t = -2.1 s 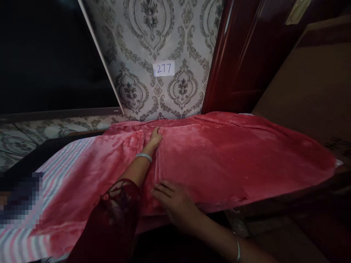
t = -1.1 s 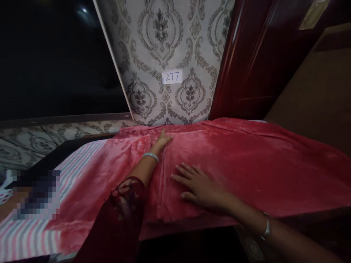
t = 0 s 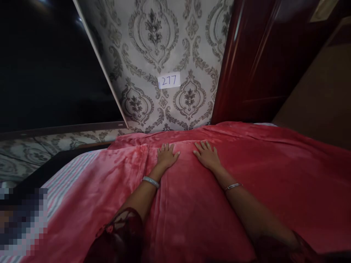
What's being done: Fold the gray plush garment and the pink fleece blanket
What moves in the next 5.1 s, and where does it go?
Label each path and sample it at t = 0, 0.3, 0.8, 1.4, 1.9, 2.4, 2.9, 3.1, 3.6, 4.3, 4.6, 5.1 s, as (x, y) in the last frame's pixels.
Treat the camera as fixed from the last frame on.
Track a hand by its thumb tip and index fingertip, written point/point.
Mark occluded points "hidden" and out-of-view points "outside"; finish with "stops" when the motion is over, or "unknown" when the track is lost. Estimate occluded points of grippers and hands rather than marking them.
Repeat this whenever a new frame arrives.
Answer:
left hand: (179, 153)/(173, 145) (179, 153)/(172, 146) (157, 160)/(156, 150) (147, 205)/(143, 185) (147, 216)/(145, 192) (164, 226)/(168, 203) (185, 234)/(175, 201) (175, 228)/(170, 201) (190, 194)/(193, 179) (191, 166)/(182, 154) (183, 153)/(176, 145) (175, 151)/(166, 146)
right hand: (193, 150)/(195, 143) (194, 151)/(195, 144) (195, 151)/(196, 144) (166, 183)/(166, 167) (158, 213)/(160, 187) (183, 213)/(176, 189) (200, 209)/(195, 189) (193, 228)/(185, 202) (197, 245)/(180, 224) (205, 171)/(201, 161) (195, 146)/(195, 140) (194, 150)/(194, 144)

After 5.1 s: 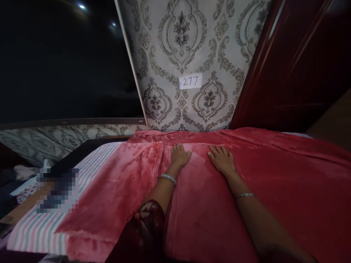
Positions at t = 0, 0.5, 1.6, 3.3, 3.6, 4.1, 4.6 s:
left hand: (190, 150)/(181, 145) (226, 194)/(212, 169) (192, 232)/(183, 204) (121, 207)/(131, 192) (119, 198)/(113, 184) (119, 198)/(113, 184) (114, 192)/(111, 179)
right hand: (209, 152)/(210, 147) (210, 153)/(211, 147) (211, 154)/(211, 149) (133, 166)/(135, 156) (129, 182)/(130, 168) (141, 186)/(139, 171) (155, 147)/(156, 143)

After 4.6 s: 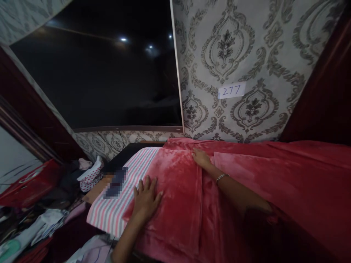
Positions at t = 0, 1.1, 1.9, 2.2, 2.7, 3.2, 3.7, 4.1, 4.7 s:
pink fleece blanket: (210, 199) (211, 191) (211, 190) (211, 191) (213, 196) stops
left hand: (159, 189)/(155, 177) (173, 155)/(170, 151) (173, 154)/(170, 150) (173, 154)/(170, 150) (170, 150)/(170, 145) (172, 154)/(169, 150) (170, 153)/(168, 149) (171, 159)/(168, 152) (169, 171)/(167, 162)
right hand: (192, 153)/(192, 148) (198, 153)/(197, 154) (198, 151)/(197, 154) (198, 152)/(198, 155) (192, 152)/(192, 144) (185, 162)/(189, 153) (186, 163)/(189, 153) (184, 164)/(188, 153) (186, 176)/(190, 162)

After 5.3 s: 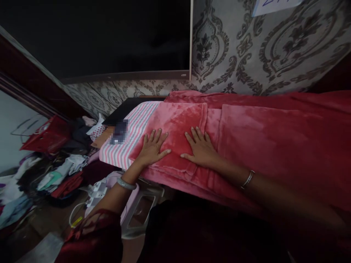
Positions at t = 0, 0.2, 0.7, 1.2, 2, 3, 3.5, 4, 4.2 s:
left hand: (170, 150)/(167, 133) (169, 150)/(166, 133) (167, 154)/(168, 138) (259, 134)/(254, 116) (245, 116)/(233, 107) (249, 173)/(240, 148) (229, 186)/(223, 163) (144, 145)/(138, 137) (140, 147)/(136, 142)

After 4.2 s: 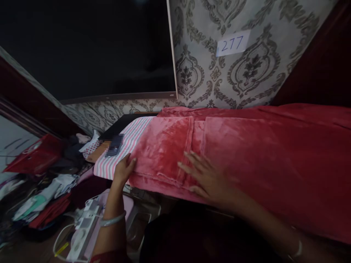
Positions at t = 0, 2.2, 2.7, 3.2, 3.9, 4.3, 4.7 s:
pink fleece blanket: (197, 152) (211, 148) (227, 157) (233, 157) (235, 157) (242, 149) (307, 121)
left hand: (136, 157)/(132, 154) (199, 79)/(200, 63) (258, 113)/(256, 112) (259, 108)/(258, 108) unknown
right hand: (191, 185)/(181, 163) (211, 147)/(230, 112) (318, 185)/(292, 167) (310, 186)/(299, 165) (306, 190)/(298, 182) (301, 193)/(302, 183) outside

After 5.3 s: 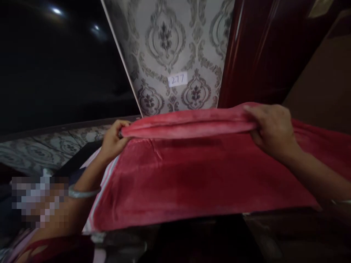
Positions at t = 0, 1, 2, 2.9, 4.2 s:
pink fleece blanket: (189, 124) (191, 156) (189, 160) stops
left hand: (135, 135)/(131, 129) (180, 120)/(181, 119) (159, 132)/(165, 128) (151, 131)/(154, 128) (172, 130)/(175, 125)
right hand: (246, 126)/(237, 115) (199, 117)/(197, 115) (216, 127)/(205, 123) (227, 124)/(215, 120) (204, 128)/(197, 124)

